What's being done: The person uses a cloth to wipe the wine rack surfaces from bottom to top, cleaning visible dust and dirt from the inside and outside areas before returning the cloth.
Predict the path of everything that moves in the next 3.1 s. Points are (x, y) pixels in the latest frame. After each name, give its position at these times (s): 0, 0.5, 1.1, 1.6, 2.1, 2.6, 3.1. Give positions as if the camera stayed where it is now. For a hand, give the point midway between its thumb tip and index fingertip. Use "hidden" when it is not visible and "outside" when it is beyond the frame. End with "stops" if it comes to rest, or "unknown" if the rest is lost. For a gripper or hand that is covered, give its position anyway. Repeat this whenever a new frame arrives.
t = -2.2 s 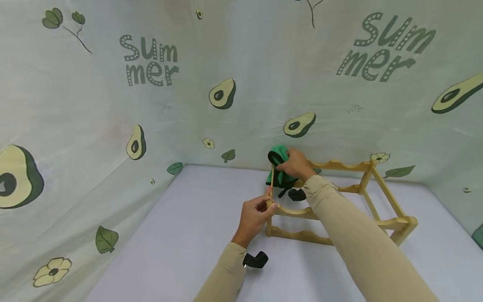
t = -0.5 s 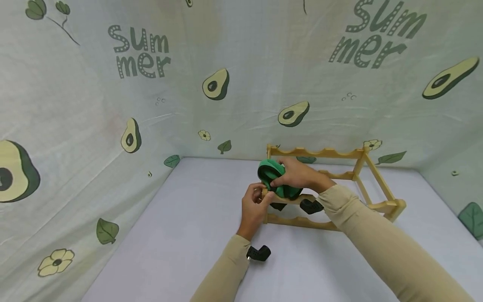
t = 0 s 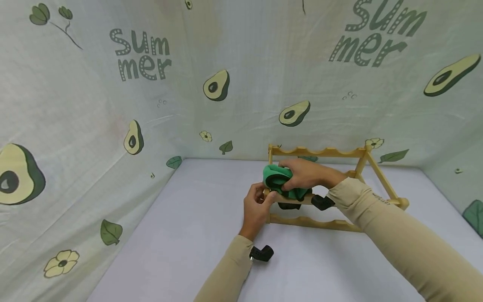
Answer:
green cloth with black trim: (282, 182) (288, 182) (321, 182) (327, 183) (342, 182) (361, 189) (373, 188)
right hand: (283, 184) (291, 182) (320, 183) (328, 184) (346, 183) (365, 189) (372, 182)

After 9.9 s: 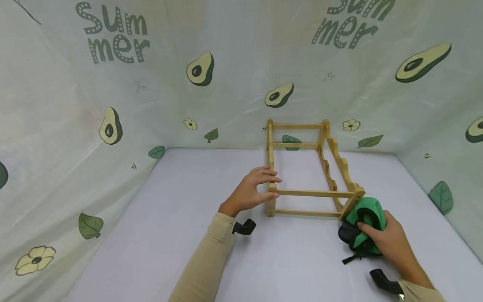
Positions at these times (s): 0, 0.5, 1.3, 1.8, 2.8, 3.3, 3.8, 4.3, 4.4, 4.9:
green cloth with black trim: (363, 225) (355, 225) (333, 220) (325, 221) (305, 221) (294, 220) (290, 221) (268, 224) (267, 223) (270, 211)
left hand: (282, 190) (280, 186) (278, 184) stops
right hand: (371, 222) (362, 227) (335, 226) (334, 225) (313, 220) (303, 220) (297, 224) (275, 226) (274, 224) (279, 211)

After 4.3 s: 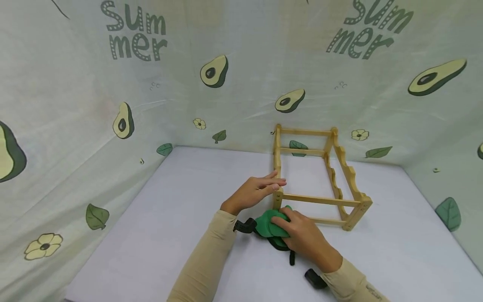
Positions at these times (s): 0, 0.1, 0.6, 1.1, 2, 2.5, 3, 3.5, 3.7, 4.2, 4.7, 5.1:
green cloth with black trim: (273, 226) (272, 225) (276, 214) (297, 207) (346, 217) (352, 244) (356, 243) (365, 229) (377, 220) (394, 212) stops
left hand: (284, 186) (284, 186) (284, 186) (284, 185) (288, 192) (288, 191) (288, 193) (288, 193) (287, 193) (287, 193) (289, 194) (300, 200)
right hand: (279, 229) (279, 227) (285, 215) (306, 207) (361, 215) (360, 239) (365, 236) (382, 224) (394, 214) (408, 209) (410, 214) (410, 213)

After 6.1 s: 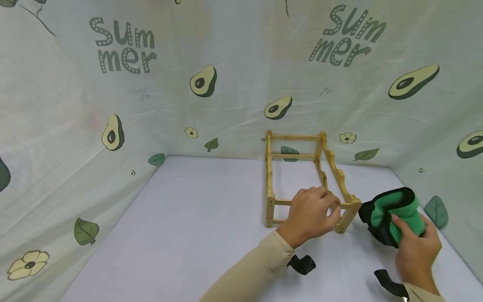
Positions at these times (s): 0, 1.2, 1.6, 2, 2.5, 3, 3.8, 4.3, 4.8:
green cloth with black trim: (392, 216) (388, 217) (387, 214) (393, 214) (392, 215) (387, 216) (371, 217) (340, 222) (305, 222)
wooden wine rack: (305, 180) (297, 186) (301, 190) (317, 193) (324, 192) (321, 187) (313, 177) stops
left hand: (342, 208) (350, 224) (343, 236) (338, 241) (317, 227) (298, 213) (273, 189) (270, 184) (271, 182)
right hand: (407, 215) (406, 217) (404, 214) (411, 214) (410, 215) (404, 214) (386, 212) (350, 215) (311, 214)

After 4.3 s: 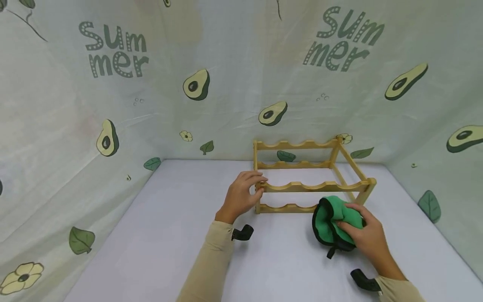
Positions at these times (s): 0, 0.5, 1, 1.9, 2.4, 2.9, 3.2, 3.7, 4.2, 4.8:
green cloth with black trim: (337, 222) (302, 223) (274, 220) (265, 215) (265, 215) (266, 216) (266, 216) (271, 213) (272, 216) (278, 219)
right hand: (346, 215) (308, 215) (279, 212) (273, 208) (271, 211) (266, 221) (270, 221) (277, 220) (278, 221) (284, 223)

